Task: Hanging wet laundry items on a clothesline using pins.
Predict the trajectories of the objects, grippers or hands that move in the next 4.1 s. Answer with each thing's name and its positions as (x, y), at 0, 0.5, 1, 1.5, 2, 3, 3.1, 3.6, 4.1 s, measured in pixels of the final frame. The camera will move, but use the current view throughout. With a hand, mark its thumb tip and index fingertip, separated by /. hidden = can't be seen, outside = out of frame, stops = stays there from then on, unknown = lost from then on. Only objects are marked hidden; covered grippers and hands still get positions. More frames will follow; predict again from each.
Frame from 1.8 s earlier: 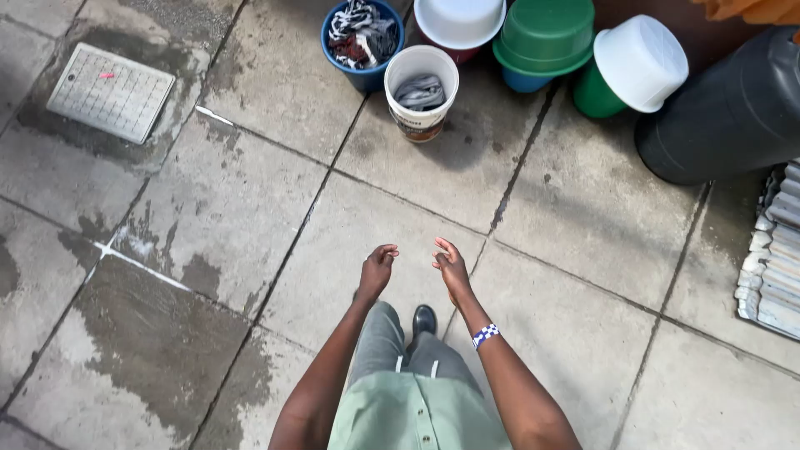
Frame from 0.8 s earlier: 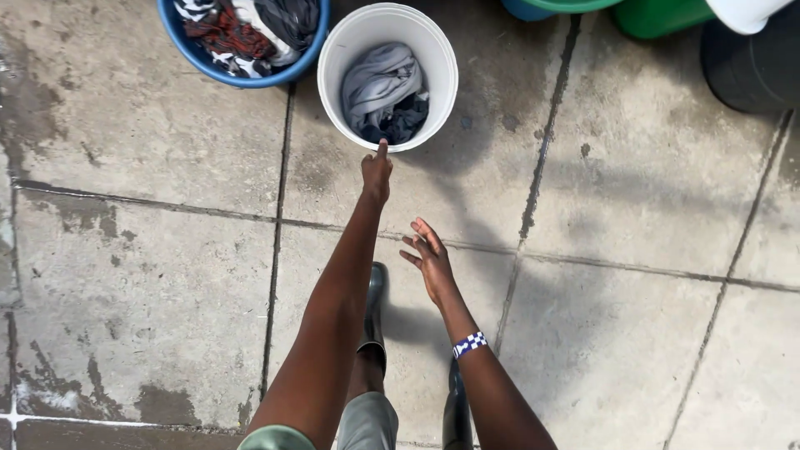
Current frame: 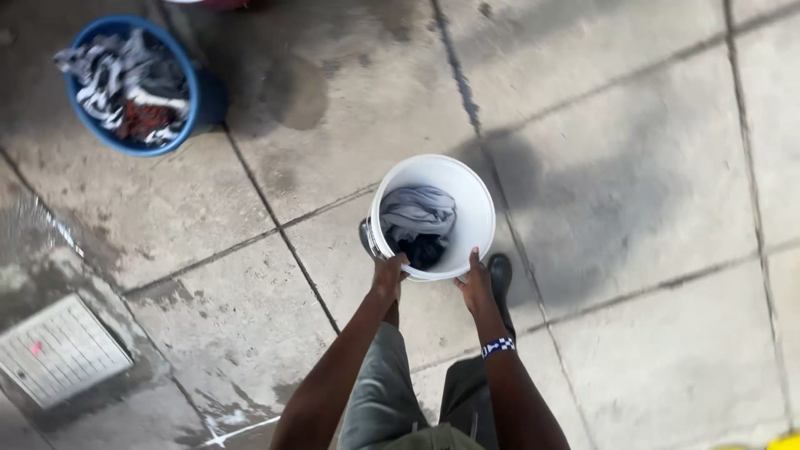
white plastic bucket: (432, 217) (547, 258) (731, 303) outside outside outside stops
grey trousers with navy waistband: (416, 210) (416, 210) (416, 210) (416, 210) (416, 210) (780, 223) outside outside outside
left hand: (405, 254)/(397, 252) (478, 269)/(471, 264) (639, 264)/(613, 271) (694, 264)/(676, 268) (742, 274)/(727, 269) (761, 249)/(768, 246) (797, 262)/outside outside outside
right hand: (474, 251)/(468, 252) (530, 302)/(529, 294) (656, 329)/(646, 323) (731, 327)/(720, 323) outside outside outside outside outside

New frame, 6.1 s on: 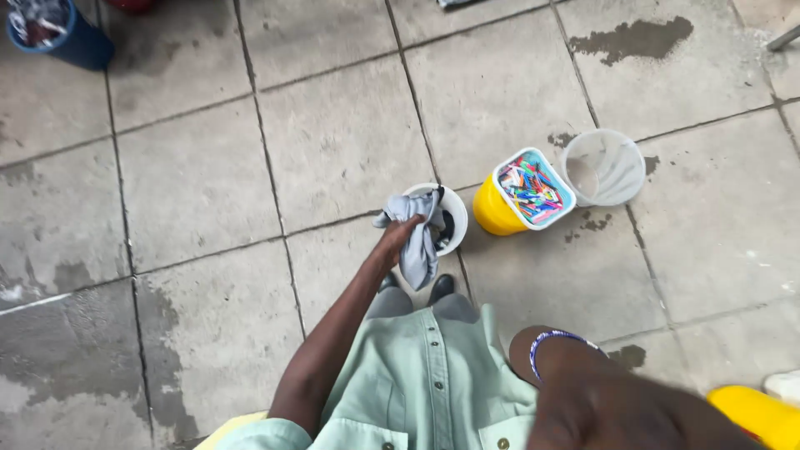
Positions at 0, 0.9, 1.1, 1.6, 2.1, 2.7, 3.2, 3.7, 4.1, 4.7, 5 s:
grey trousers with navy waistband: (414, 235) (440, 233) (440, 228) (430, 238) (420, 212) (415, 221) (415, 228) (426, 213) (422, 207) (424, 208) (422, 214)
left hand: (421, 217)/(425, 226) (432, 254)/(422, 235) (420, 234)/(417, 232) (424, 218)/(428, 227) (409, 197)/(420, 190) (393, 206)/(387, 214) (406, 219)/(397, 178) (392, 184)/(385, 170) (361, 177)/(360, 165) (361, 185)/(367, 183) (362, 182)/(365, 176)
right hand: outside (483, 221)/(467, 214) (482, 220)/(475, 209) (435, 250)/(435, 229) (442, 220)/(438, 210) (448, 212)/(439, 199) (433, 222)/(427, 214) (472, 195)/(465, 175) (495, 205)/(485, 184) (502, 180)/(494, 173) (492, 192)/(479, 185)

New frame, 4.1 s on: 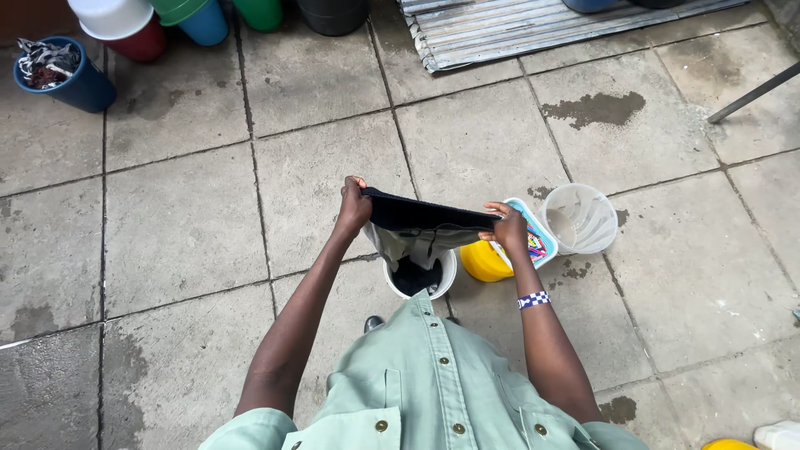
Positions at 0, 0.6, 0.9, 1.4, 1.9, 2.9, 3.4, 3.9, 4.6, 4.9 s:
grey trousers with navy waistband: (422, 229) (426, 231) (424, 236) (436, 244) (441, 244) (409, 226) (427, 245) (431, 244) (430, 248) (424, 247)
left hand: (362, 197)/(362, 185) (362, 206)/(368, 203) (364, 202)/(366, 196) (392, 231)/(390, 212) (374, 235)/(376, 223) (409, 239)/(401, 225) (420, 263)/(411, 257) (428, 266)/(420, 260) stops
right hand: (494, 228)/(484, 207) (504, 206)/(497, 198) (493, 217)/(481, 209) (497, 234)/(498, 214) (506, 242)/(505, 240) (476, 248)/(471, 247) (488, 237)/(488, 233) (478, 227)/(484, 222) (487, 224)/(498, 219) (493, 236)/(497, 232)

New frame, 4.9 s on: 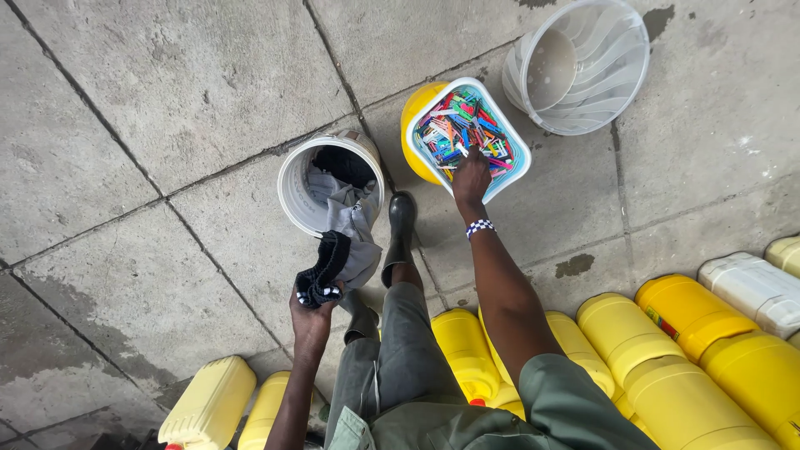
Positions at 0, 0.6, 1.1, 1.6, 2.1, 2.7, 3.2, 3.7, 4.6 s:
grey trousers with navy waistband: (339, 244) (254, 318) outside outside outside outside outside outside outside
blue and white clothes pegs: (468, 149) (440, 220) (187, 400) outside outside outside outside outside hidden
left hand: (340, 287)/(327, 276) (250, 344)/(228, 318) outside/(61, 447) outside outside outside outside outside outside
right hand: (465, 157)/(472, 149) (433, 228)/(427, 209) (185, 412)/(177, 400) outside outside outside outside outside unknown

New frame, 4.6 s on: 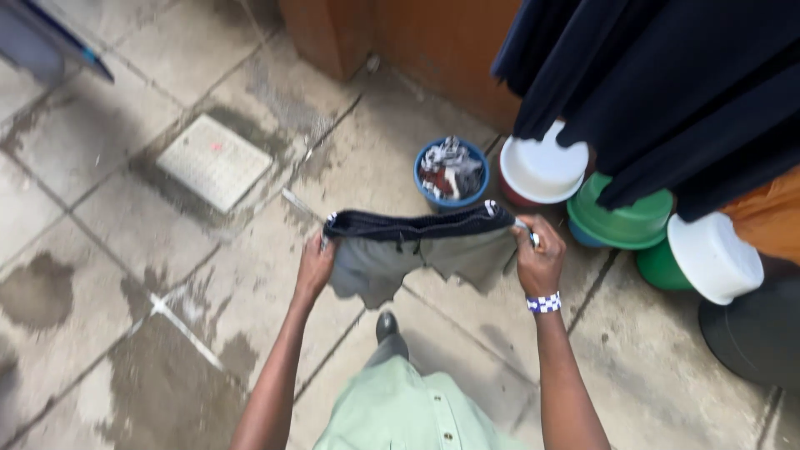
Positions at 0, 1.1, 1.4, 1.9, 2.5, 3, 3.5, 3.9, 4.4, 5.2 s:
grey trousers with navy waistband: (419, 250) (394, 116) outside outside outside outside outside outside outside outside
blue and white clothes pegs: (532, 238) (563, 87) outside outside (549, 51) (513, 94) outside outside outside outside
left hand: (337, 234)/(335, 228) (232, 24)/(240, 14) outside outside (472, 5)/outside (446, 90)/(446, 90) outside outside outside outside
right hand: (515, 224)/(519, 220) (537, 59)/(541, 53) outside outside (539, 30)/(548, 38) (504, 79)/(503, 86) outside outside outside outside

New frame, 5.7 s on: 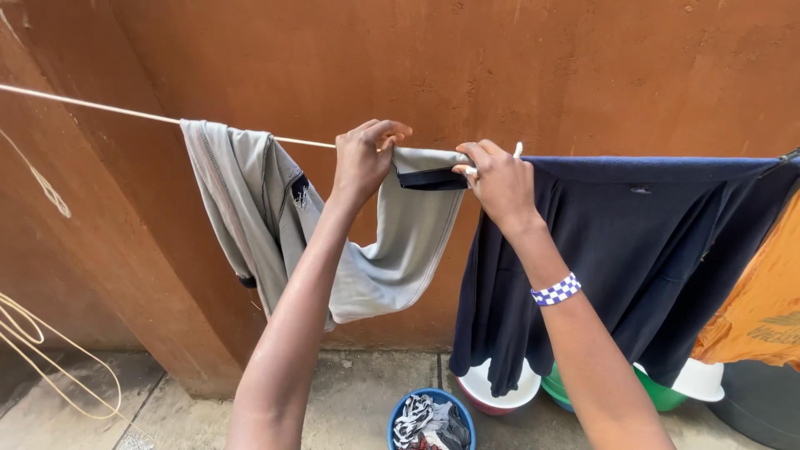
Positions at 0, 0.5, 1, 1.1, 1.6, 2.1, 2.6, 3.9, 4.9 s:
grey trousers with navy waistband: (350, 250) (346, 243) (336, 236) (331, 234) (337, 237) (337, 242) (328, 239) (330, 240) (328, 249)
blue and white clothes pegs: (469, 170) (487, 159) (464, 171) (460, 181) (475, 142) (480, 199) (457, 129) (443, 169) (443, 177)
left hand: (401, 137)/(408, 126) (423, 175)/(426, 150) (417, 173)/(431, 136) (416, 178)/(429, 137) (420, 137)/(414, 132) (433, 156)/(415, 160) (436, 164)/(424, 153) (436, 170)/(431, 160) (432, 172)/(426, 169)
right hand: (453, 167)/(463, 149) (473, 147)/(469, 150) (449, 183)/(469, 153) (458, 191)/(461, 164) (480, 141)/(485, 139) (482, 183)/(480, 172) (471, 133)/(457, 104) (468, 164)/(466, 160) (446, 163)/(454, 169)

